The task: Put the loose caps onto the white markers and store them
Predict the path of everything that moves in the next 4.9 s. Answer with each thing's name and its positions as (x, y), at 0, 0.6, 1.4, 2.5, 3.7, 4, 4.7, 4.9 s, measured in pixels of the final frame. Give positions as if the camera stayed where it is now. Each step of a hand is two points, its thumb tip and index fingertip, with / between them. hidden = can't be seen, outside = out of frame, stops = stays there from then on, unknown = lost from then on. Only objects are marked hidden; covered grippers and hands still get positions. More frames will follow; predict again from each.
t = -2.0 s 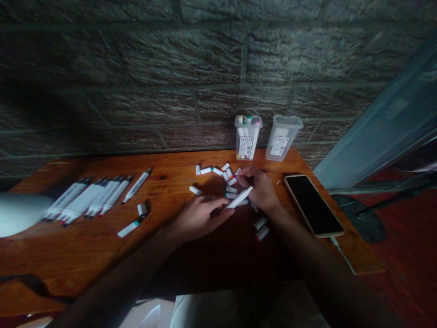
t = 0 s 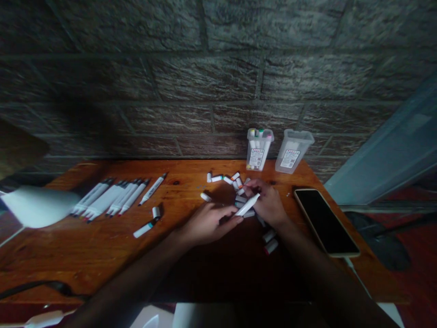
white marker: (248, 205) (250, 211) (245, 203) (246, 204) (246, 207) (246, 207) (242, 214) (247, 213)
right hand: (246, 189)/(245, 190) (246, 189)/(245, 190) (248, 190)/(246, 189) (244, 192)/(243, 191) (241, 194)/(239, 195) stops

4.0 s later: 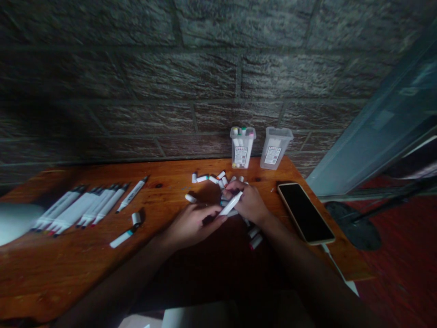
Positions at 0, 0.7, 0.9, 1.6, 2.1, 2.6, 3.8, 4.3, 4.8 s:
white marker: (231, 204) (228, 212) (232, 210) (224, 197) (228, 203) (231, 195) (214, 194) (211, 188) (224, 194)
left hand: (224, 219)/(225, 218) (225, 228)/(222, 220) (225, 223)/(224, 220) (222, 212)/(222, 212) (224, 218)/(223, 219) (224, 216)/(223, 218) (215, 203)/(218, 211) (210, 202)/(213, 210) (220, 211)/(222, 212)
right hand: (226, 192)/(224, 193) (224, 195)/(225, 196) (226, 192)/(226, 194) (231, 180)/(230, 203) (219, 194)/(228, 210) (220, 195)/(228, 210) (227, 211)/(227, 209) (229, 214)/(230, 215) (246, 177)/(243, 169)

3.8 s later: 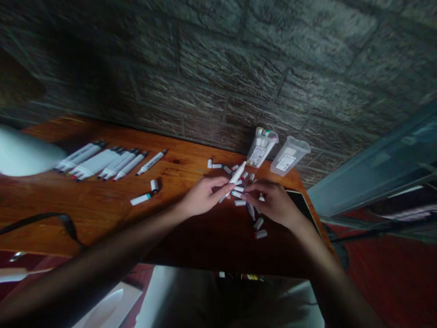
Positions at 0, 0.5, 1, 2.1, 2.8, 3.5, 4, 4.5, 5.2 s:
white marker: (235, 179) (233, 173) (241, 182) (238, 176) (239, 180) (241, 185) stops
white marker: (251, 209) (251, 209) (251, 209) (251, 209) (266, 183) (270, 170) (270, 172) (251, 185) (251, 187)
left hand: (235, 186)/(233, 195) (232, 184)/(230, 192) (237, 195)/(235, 197) (234, 190)/(232, 190) (234, 191)/(232, 192) (235, 195)/(237, 194) stops
right hand: (243, 196)/(242, 195) (239, 201)/(240, 202) (266, 172)/(263, 164) (251, 187)/(253, 192) (271, 170)/(268, 175) (285, 166)/(287, 164) (284, 166)/(286, 166) (258, 177)/(259, 171) (258, 175)/(259, 171)

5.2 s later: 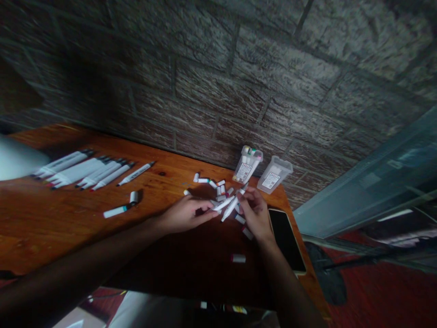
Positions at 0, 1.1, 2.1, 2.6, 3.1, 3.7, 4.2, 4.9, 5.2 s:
white marker: (223, 204) (223, 206) (220, 220) stops
left hand: (216, 216)/(216, 217) (216, 217)/(216, 218) (215, 224)/(213, 226) stops
right hand: (238, 195)/(241, 191) (241, 194)/(243, 190) (234, 198)/(236, 195) (234, 198)/(234, 195) (235, 197)/(235, 195) (235, 196)/(236, 194) (235, 197)/(236, 195) (234, 197)/(235, 194) (231, 201)/(231, 198)

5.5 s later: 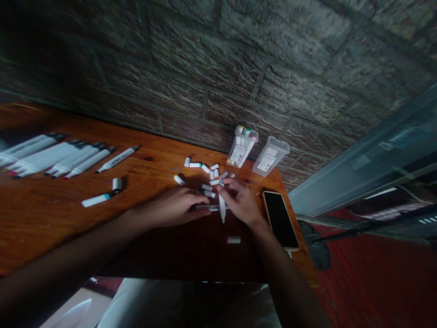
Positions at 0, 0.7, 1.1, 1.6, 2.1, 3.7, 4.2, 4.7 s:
white marker: (222, 203) (224, 202) (224, 202) (222, 206) (228, 221) (239, 238) stops
right hand: (219, 188)/(218, 187) (221, 186)/(220, 185) (220, 187)/(220, 185) (218, 190)/(217, 189) (214, 196)/(213, 195) stops

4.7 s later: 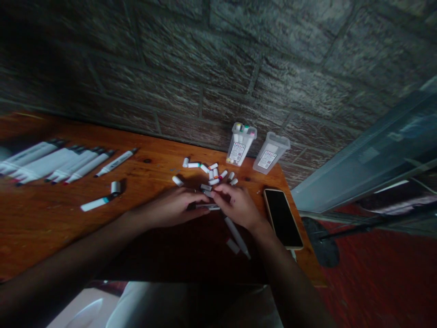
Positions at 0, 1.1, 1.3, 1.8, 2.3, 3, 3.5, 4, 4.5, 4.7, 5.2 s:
white marker: (208, 207) (208, 206) (208, 207) (209, 200) (207, 194) (210, 196) (201, 191) (205, 191) (219, 177) (217, 185) (203, 190)
left hand: (207, 209)/(212, 207) (207, 212)/(211, 207) (207, 210)/(207, 209) (206, 205)/(208, 205) (207, 202)/(208, 189) (202, 182)/(202, 187) (199, 177)/(204, 178) (199, 178)/(206, 191) (186, 169)/(191, 188) (190, 173)/(192, 183) (200, 183)/(198, 197)
right hand: (214, 194)/(211, 196) (213, 198)/(211, 199) (215, 196)/(212, 198) (218, 189)/(218, 194) (217, 190)/(219, 196) (210, 196)/(205, 199) (204, 200)/(196, 199) (207, 196)/(199, 202) (216, 186)/(214, 187) (213, 189)/(211, 190) (203, 204)/(199, 195)

